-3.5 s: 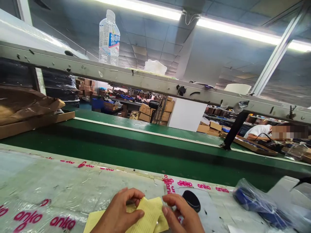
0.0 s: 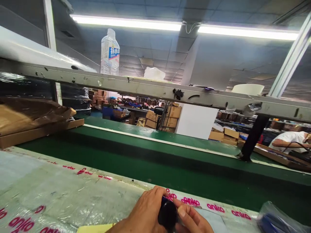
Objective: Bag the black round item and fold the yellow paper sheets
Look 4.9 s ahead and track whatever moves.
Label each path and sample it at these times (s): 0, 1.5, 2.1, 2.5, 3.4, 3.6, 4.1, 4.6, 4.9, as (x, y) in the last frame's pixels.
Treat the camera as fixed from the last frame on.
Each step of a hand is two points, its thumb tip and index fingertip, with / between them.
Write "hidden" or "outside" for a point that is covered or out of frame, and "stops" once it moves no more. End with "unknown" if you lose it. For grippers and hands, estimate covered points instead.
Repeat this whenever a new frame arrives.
black and blue round item: (167, 213) (169, 208) (169, 207) (170, 209) (170, 207) (170, 208) (171, 209) stops
left hand: (160, 232)/(167, 202) (164, 224)/(174, 191) (167, 220)/(169, 195) (172, 222)/(171, 199) (171, 220)/(168, 196) (171, 219)/(169, 196) (171, 220)/(169, 198) (171, 221)/(169, 198) (174, 221)/(169, 199)

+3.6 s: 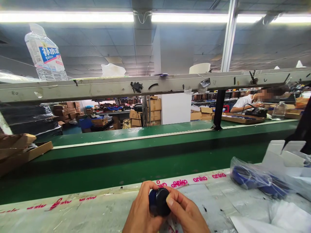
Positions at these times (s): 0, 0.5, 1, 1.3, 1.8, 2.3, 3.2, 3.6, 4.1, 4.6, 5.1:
black and blue round item: (159, 202) (160, 203) (160, 203) (161, 204) (161, 204) (161, 203) (164, 206) (158, 199) (158, 199) (156, 197) (154, 201)
left hand: (163, 212)/(157, 191) (163, 213)/(158, 193) (163, 213)/(158, 193) (166, 213)/(159, 193) (167, 214)/(158, 193) (168, 212)/(158, 193) (171, 224)/(162, 193) (162, 212)/(156, 190) (162, 212)/(156, 190) (161, 205)/(156, 186) (154, 216)/(154, 194)
right hand: (168, 197)/(167, 208) (168, 198)/(168, 209) (168, 198)/(168, 208) (168, 197)/(167, 208) (168, 196)/(165, 204) (170, 197)/(165, 198) (177, 189)/(172, 195) unknown

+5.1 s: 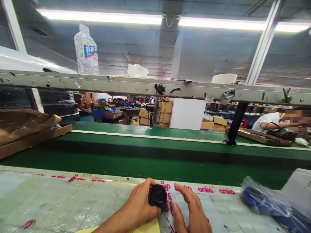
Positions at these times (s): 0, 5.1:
left hand: (156, 209)/(159, 190) (206, 214)/(206, 218)
right hand: (177, 204)/(178, 187) (210, 213)/(208, 211)

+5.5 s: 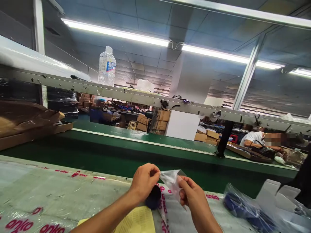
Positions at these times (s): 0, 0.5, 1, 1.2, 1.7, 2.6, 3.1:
black and blue round item: (153, 197) (153, 197) (153, 197) (153, 197) (154, 197) (158, 182) (155, 190)
clear plastic bag: (173, 182) (155, 183) (155, 191) (157, 190) (156, 188) (159, 178) (156, 189)
left hand: (158, 173)/(160, 175) (144, 181)/(147, 182) (140, 191)/(146, 192) (140, 189)/(144, 193) (146, 195)/(143, 196) (150, 174)/(148, 176) (157, 173)/(152, 178)
right hand: (178, 176)/(177, 181) (162, 183)/(160, 188) (166, 197)/(159, 198) (166, 198)/(160, 196) (167, 205)/(162, 207) (169, 172)/(170, 175) (162, 184)/(162, 175)

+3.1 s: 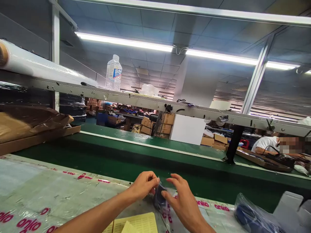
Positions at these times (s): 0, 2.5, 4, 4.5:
black and blue round item: (160, 197) (33, 179) stops
clear plastic bag: (161, 195) (35, 174) stops
yellow label sheet: (140, 226) hidden (133, 228) outside
right hand: (167, 190)/(167, 181) (170, 214)/(167, 216) (151, 209)/(151, 216) (152, 212)/(151, 216)

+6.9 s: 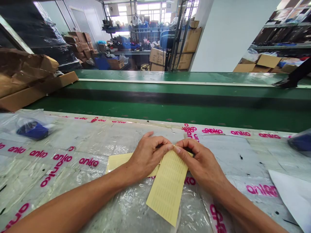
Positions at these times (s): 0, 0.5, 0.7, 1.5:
yellow label sheet: (168, 184) (170, 186) (171, 188) (183, 184)
right hand: (176, 147)/(176, 153) (176, 149)/(174, 149) (176, 149)/(173, 151) (183, 140)/(180, 132)

